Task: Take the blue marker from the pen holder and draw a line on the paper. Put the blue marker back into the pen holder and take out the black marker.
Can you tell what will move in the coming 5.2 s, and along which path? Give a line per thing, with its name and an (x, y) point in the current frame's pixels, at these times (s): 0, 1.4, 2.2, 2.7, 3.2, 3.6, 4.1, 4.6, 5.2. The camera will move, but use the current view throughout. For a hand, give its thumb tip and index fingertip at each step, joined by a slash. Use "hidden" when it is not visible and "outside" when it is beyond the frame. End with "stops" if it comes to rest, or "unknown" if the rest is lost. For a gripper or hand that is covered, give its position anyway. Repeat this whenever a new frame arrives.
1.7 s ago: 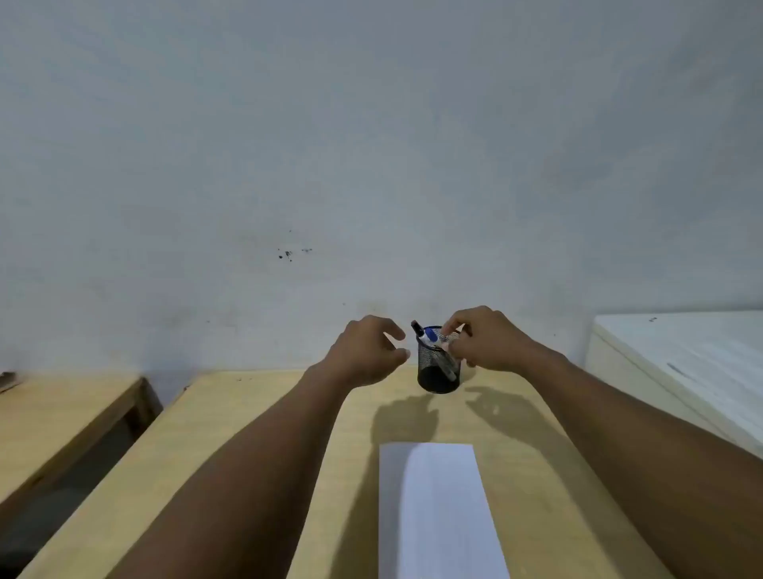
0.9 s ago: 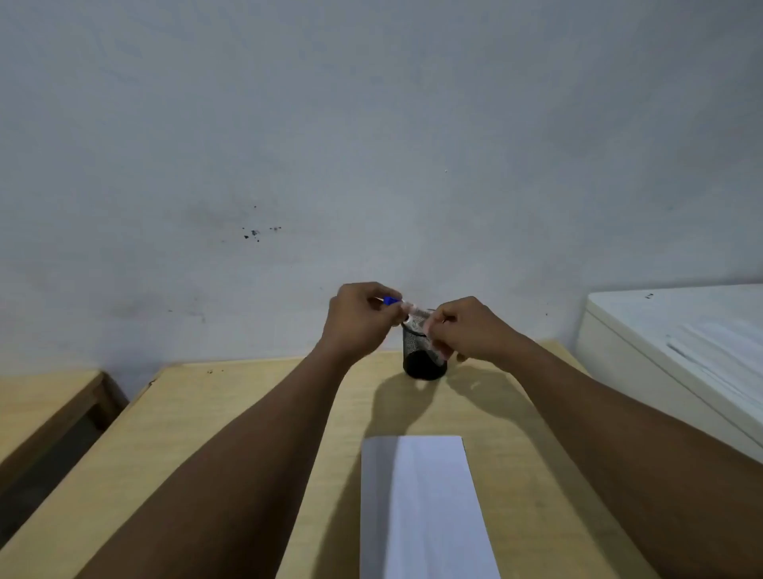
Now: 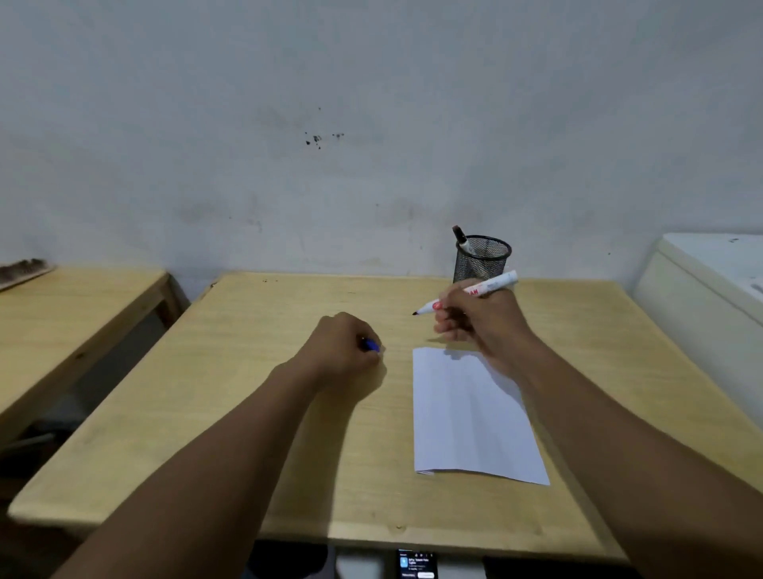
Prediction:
blue marker: (467, 293) (466, 324) (459, 330) (487, 274) (487, 271) (470, 240) (481, 206) (477, 250) (477, 250)
blue marker cap: (371, 345) (389, 341) (389, 344) (410, 304) (435, 286) (435, 229) (457, 178) (462, 234) (462, 234)
left hand: (369, 354)/(381, 356) (393, 356)/(388, 359) (427, 383)/(395, 315) (406, 309)/(404, 309) (435, 288)/(434, 290) (444, 231)/(436, 238) (460, 175)/(456, 182) (467, 229)/(465, 211) (454, 214)/(457, 208)
right hand: (441, 304)/(445, 302) (435, 330)/(433, 334) (424, 347)/(430, 351) (459, 271)/(457, 282) (459, 270)/(453, 279) (484, 239)/(492, 268) (504, 215)/(511, 224) (506, 227)/(507, 236) (507, 225)/(503, 233)

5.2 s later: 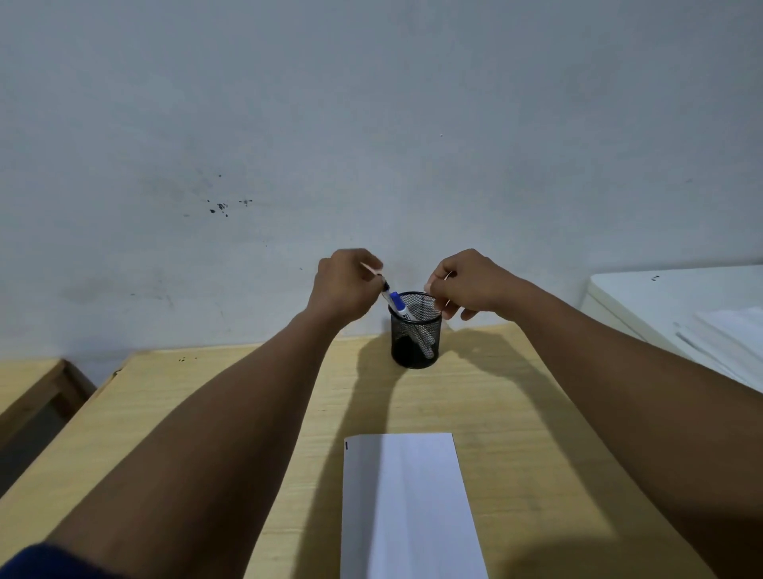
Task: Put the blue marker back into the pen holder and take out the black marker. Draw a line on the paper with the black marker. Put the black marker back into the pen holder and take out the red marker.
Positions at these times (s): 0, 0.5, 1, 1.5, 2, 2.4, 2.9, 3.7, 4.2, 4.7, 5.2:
black marker: (404, 315) (339, 310) (387, 357) (400, 408) (393, 410) (423, 380) (422, 306) (402, 286) (411, 323) stops
red marker: hidden hidden hidden (396, 327) (396, 327) (396, 327) hidden hidden hidden (400, 310) (325, 318)
black marker cap: (384, 286) (297, 299) (279, 402) (326, 438) (329, 440) (325, 424) (351, 328) (382, 313) (398, 305) stops
red marker cap: (378, 300) (378, 300) (378, 300) (378, 300) (378, 300) (378, 300) hidden hidden hidden (381, 287) (288, 312)
left hand: (379, 279)/(382, 271) (288, 293)/(297, 304) (272, 400)/(273, 414) (335, 453)/(336, 442) (361, 473)/(339, 427) (333, 438)/(333, 437) (349, 337)/(348, 332) (368, 274)/(362, 281) (380, 267)/(385, 254) (375, 277)/(378, 280) (275, 304)/(282, 311)
right hand: (435, 287)/(432, 294) (336, 290)/(334, 339) (373, 350)/(369, 357) (367, 420)/(369, 424) (357, 429)/(366, 431) (383, 374)/(389, 394) (398, 313)/(388, 320) (441, 266)/(452, 292) (434, 284)/(442, 295) (431, 284)/(439, 294) (321, 312)/(323, 356)

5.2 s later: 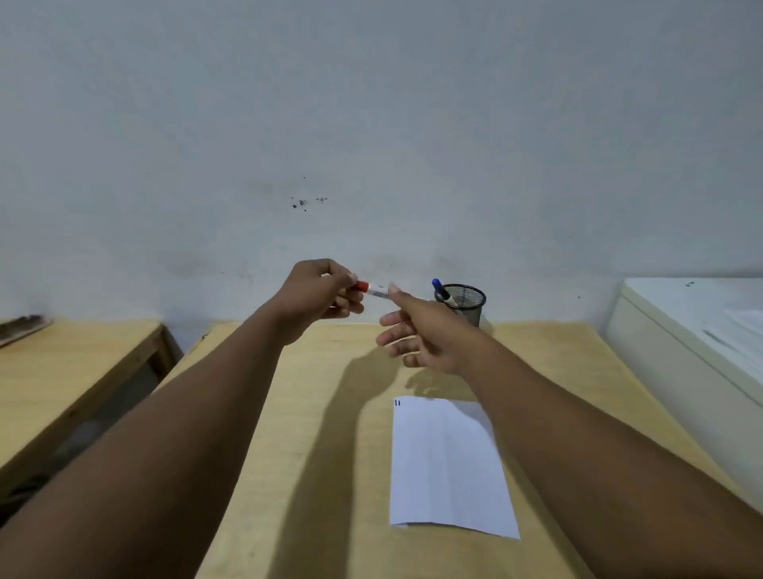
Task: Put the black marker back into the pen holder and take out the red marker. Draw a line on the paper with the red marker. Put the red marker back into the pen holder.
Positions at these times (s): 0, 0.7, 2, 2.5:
red marker: (387, 294) (459, 312) (464, 341) (470, 283)
red marker cap: (360, 285) (344, 364) (382, 377) (413, 301)
left hand: (351, 278)/(355, 284) (341, 366)/(333, 372) (378, 377)/(374, 376) (408, 302)/(413, 306)
right hand: (386, 287)/(383, 326) (432, 319)/(429, 328) (430, 351)/(425, 358) (442, 288)/(432, 295)

